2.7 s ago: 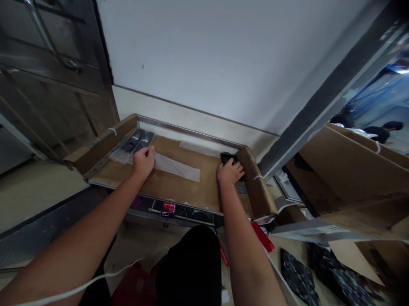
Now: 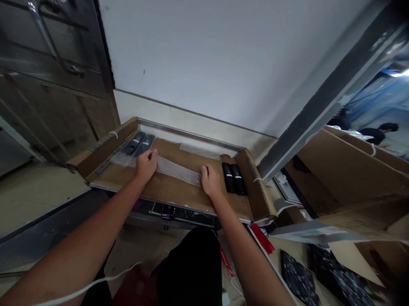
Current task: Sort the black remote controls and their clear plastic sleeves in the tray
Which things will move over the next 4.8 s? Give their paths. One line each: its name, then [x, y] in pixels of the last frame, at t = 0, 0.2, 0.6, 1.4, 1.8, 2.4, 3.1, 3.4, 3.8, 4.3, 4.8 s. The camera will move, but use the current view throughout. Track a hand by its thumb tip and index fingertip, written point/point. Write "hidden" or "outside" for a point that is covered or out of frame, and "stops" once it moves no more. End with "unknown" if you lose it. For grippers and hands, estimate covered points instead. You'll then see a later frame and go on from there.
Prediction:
black remote control: [145, 144] [145, 144] [145, 144] [145, 144] [145, 144] [145, 144] [145, 144] [145, 144] [145, 147] [145, 187] [120, 257]
clear plastic sleeve: [178, 171] [178, 171] [177, 168] [178, 165] [179, 165] [199, 151] stops
clear plastic sleeve: [143, 147] [143, 147] [143, 147] [143, 147] [143, 147] [143, 147] [143, 147] [143, 147] [144, 151] [143, 191] [122, 264]
left hand: [156, 151]/[155, 160] [156, 150]/[156, 158] [151, 149]/[152, 156] [154, 150]/[154, 157] [155, 150]/[154, 157] [154, 150]/[155, 156] [158, 152]/[158, 159] [159, 153]/[159, 158] [152, 154]/[145, 148] [146, 197]/[138, 191] [98, 223]/[113, 226]
right hand: [205, 167]/[203, 165] [196, 166]/[197, 166] [196, 166]/[196, 169] [201, 160]/[202, 169] [200, 162]/[202, 163] [220, 155]/[225, 154] [183, 156]/[182, 150] [186, 156]/[184, 155] [193, 175]/[190, 174] [163, 194]/[157, 203] [116, 263]/[113, 253]

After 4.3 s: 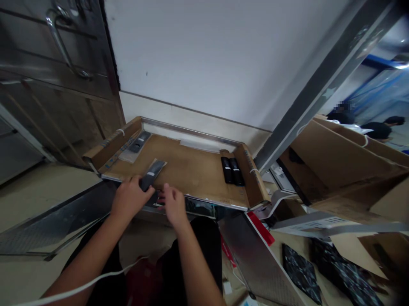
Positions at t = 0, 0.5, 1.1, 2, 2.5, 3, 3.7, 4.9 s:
black remote control: [150, 175] [131, 232] [136, 229] [131, 226] [135, 231] [205, 189] [218, 167] [220, 168]
clear plastic sleeve: [149, 178] [134, 236] [139, 233] [132, 222] [128, 220] [163, 145] [171, 162] [169, 160]
left hand: [151, 185]/[144, 180] [112, 204]/[124, 210] [124, 200]/[124, 217] [127, 199]/[125, 192] unknown
right hand: [166, 181]/[161, 190] [129, 236]/[125, 232] [132, 244]/[127, 233] [128, 255]/[124, 246] [129, 261]/[126, 249] [192, 194]/[199, 187] [217, 168]/[219, 160] [189, 156]/[193, 155]

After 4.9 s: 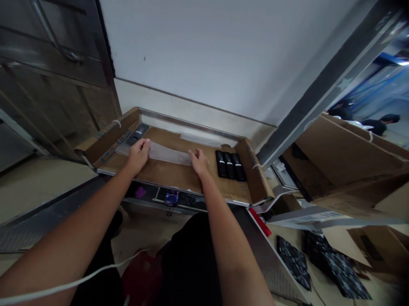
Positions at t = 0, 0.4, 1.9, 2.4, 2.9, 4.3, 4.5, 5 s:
black remote control: [137, 134] [137, 134] [137, 134] [137, 134] [137, 134] [152, 148] [154, 150] [160, 166]
clear plastic sleeve: [169, 155] [168, 155] [205, 140] [203, 138] stops
clear plastic sleeve: [132, 140] [132, 140] [132, 140] [132, 140] [132, 140] [151, 152] [153, 154] [159, 168]
right hand: [190, 151]/[194, 150] [191, 155]/[187, 159] [227, 142]/[225, 144] [224, 138]/[223, 139] [200, 147]/[198, 148] [154, 167]/[157, 174] [166, 158]/[167, 169] [165, 158]/[168, 165]

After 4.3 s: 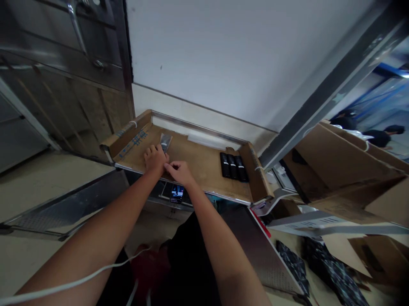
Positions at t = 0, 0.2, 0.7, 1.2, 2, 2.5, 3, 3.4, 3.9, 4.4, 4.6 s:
black remote control: [163, 147] [164, 149] [170, 163] [189, 161] [207, 160] [203, 160] [207, 155] [214, 160] [216, 161] [218, 161] [219, 163]
clear plastic sleeve: [162, 150] [163, 152] [169, 165] [188, 168] [212, 147] [204, 140] [175, 150] [176, 152] stops
left hand: [164, 154]/[160, 149] [168, 155]/[159, 149] [171, 174]/[164, 170] [178, 144]/[177, 154] [219, 128]/[211, 139] [217, 118]/[199, 124] [155, 134]/[154, 145] [158, 138]/[156, 148] stops
right hand: [166, 164]/[168, 171] [177, 156]/[176, 166] [175, 157]/[177, 163] [186, 162]/[185, 160] [198, 162]/[201, 160] [197, 162]/[201, 154] [203, 161]/[209, 152] [210, 163]/[212, 155] [214, 164]/[215, 158] [217, 162]/[217, 158] [206, 155]/[206, 152]

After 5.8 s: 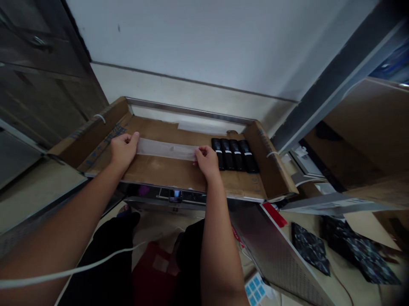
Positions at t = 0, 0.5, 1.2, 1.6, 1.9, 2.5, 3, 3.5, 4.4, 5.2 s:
black remote control: [218, 154] [218, 154] [218, 154] [218, 154] [218, 154] [218, 154] [218, 154] [218, 154] [218, 154] [188, 154]
clear plastic sleeve: [167, 150] [162, 162] [166, 189] [159, 189] [158, 193] [158, 194] [160, 197] [154, 200] [146, 192] [128, 224]
left hand: [138, 135]/[136, 145] [154, 154]/[148, 143] [177, 184]/[182, 176] [178, 179]/[178, 175] [179, 179]/[177, 178] [178, 175]/[178, 170] [163, 168]/[159, 171] [169, 182]/[170, 177] [166, 170]/[160, 167] [146, 204]/[140, 206]
right hand: [195, 149]/[197, 150] [183, 158]/[185, 158] [168, 169]/[167, 168] [178, 164]/[175, 158] [177, 167]/[172, 162] [172, 167]/[170, 169] [168, 173]/[164, 176] [157, 173]/[160, 180] [186, 150]/[187, 145] [190, 165]/[192, 164]

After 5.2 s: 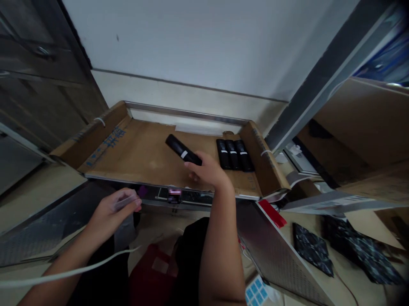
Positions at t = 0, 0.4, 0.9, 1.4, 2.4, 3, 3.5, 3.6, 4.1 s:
black remote control: [184, 154] [161, 179] [163, 186] [159, 194] [156, 200] [162, 196] [160, 195] [158, 197] [157, 197]
clear plastic sleeve: [125, 221] [123, 224] [121, 230] [124, 236] [141, 232] [135, 231] [126, 229] [126, 228] hidden
left hand: [144, 202]/[138, 205] [147, 208]/[144, 206] [147, 208]/[145, 209] [149, 208]/[149, 206] [148, 213]/[156, 199] [146, 213]/[159, 191] [145, 200]/[152, 187] [147, 196]/[149, 187] unknown
right hand: [186, 164]/[188, 163] [176, 186]/[172, 179] [178, 190]/[172, 183] [174, 194]/[165, 189] [170, 194]/[162, 194] [175, 196]/[167, 193] [174, 194]/[163, 194] stops

